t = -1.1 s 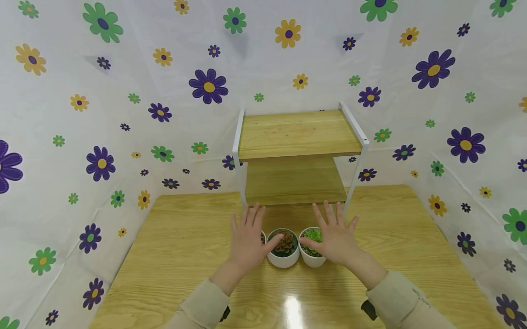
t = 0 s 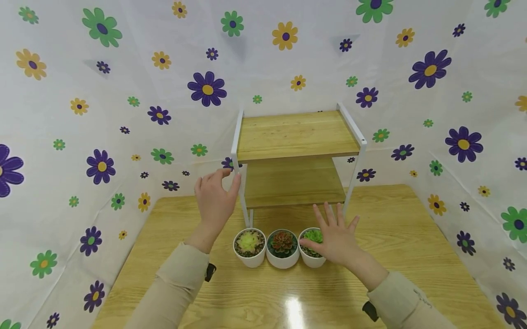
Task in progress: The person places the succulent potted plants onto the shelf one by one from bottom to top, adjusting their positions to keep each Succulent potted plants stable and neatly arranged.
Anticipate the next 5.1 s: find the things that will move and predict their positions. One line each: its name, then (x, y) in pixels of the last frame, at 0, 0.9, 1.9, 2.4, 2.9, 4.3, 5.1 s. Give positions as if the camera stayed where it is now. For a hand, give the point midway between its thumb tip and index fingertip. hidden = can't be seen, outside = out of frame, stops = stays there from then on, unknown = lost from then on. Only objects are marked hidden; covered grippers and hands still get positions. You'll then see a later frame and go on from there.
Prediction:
small green succulent in round white pot: hidden hidden (338, 250) (338, 250) (338, 245) (332, 223) (282, 199)
left hand: (229, 172) (229, 148) stops

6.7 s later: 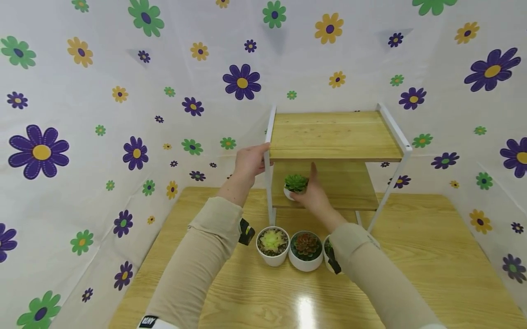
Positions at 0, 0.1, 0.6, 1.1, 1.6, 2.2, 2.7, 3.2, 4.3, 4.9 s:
green succulent in tall white pot: (329, 252) (329, 252) (329, 252) (329, 252) (329, 252) (346, 255) (345, 254) (346, 256) (357, 254) (363, 246)
right hand: (292, 177) (291, 177) (300, 179) (332, 212) (334, 241) (332, 242) (332, 243) (333, 244) (345, 243) (350, 236)

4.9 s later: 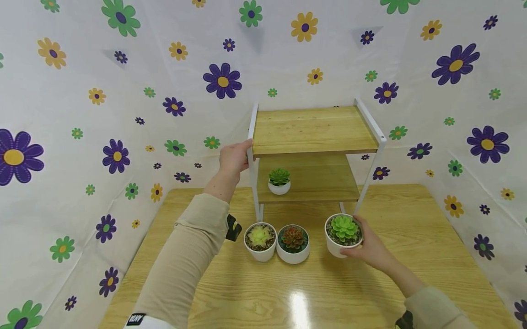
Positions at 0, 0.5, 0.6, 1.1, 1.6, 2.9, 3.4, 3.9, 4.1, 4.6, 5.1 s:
green succulent in tall white pot: (343, 235) (343, 219) (343, 213) (335, 190) (332, 186) (325, 174) stops
right hand: (334, 228) (334, 212) (333, 207) (327, 185) (324, 179) (317, 167) (321, 169) (328, 200) (322, 214) (302, 231) (290, 235)

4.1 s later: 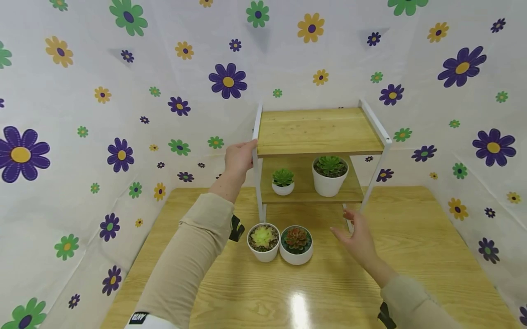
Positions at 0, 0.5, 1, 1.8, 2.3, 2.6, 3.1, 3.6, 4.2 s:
reddish succulent in wide white pot: (296, 244) (296, 244) (296, 244) (296, 245) (301, 247) (306, 246) (311, 246) (315, 240) (319, 233)
right hand: (326, 215) (305, 231) (293, 235) (289, 237) (296, 239) (300, 238) (303, 237) (307, 232) (312, 225)

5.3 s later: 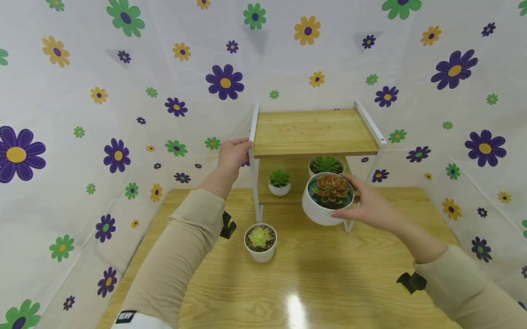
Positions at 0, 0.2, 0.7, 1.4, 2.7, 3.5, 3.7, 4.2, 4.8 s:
reddish succulent in wide white pot: (329, 198) (329, 196) (324, 163) (310, 143) (301, 132) (293, 128) stops
right hand: (321, 191) (322, 187) (318, 159) (303, 138) (294, 128) (287, 124) (285, 123) (286, 123) (293, 188)

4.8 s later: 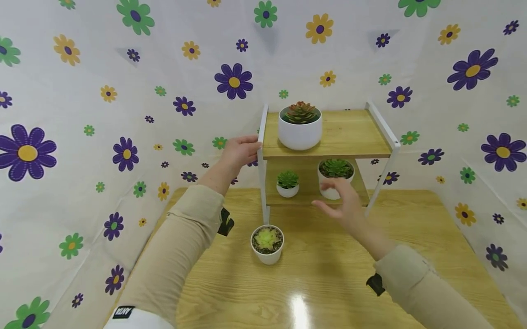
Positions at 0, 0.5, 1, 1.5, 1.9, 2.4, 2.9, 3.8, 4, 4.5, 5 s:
pale yellow succulent in white pot: (267, 244) (267, 244) (267, 244) (268, 243) (268, 243) (277, 246) (290, 247) (314, 246) (320, 243) (335, 235) (353, 223)
right hand: (303, 190) (287, 234) (272, 238) (265, 237) (264, 236) (271, 238) (284, 240) (306, 238) (312, 236) (326, 229) (342, 216)

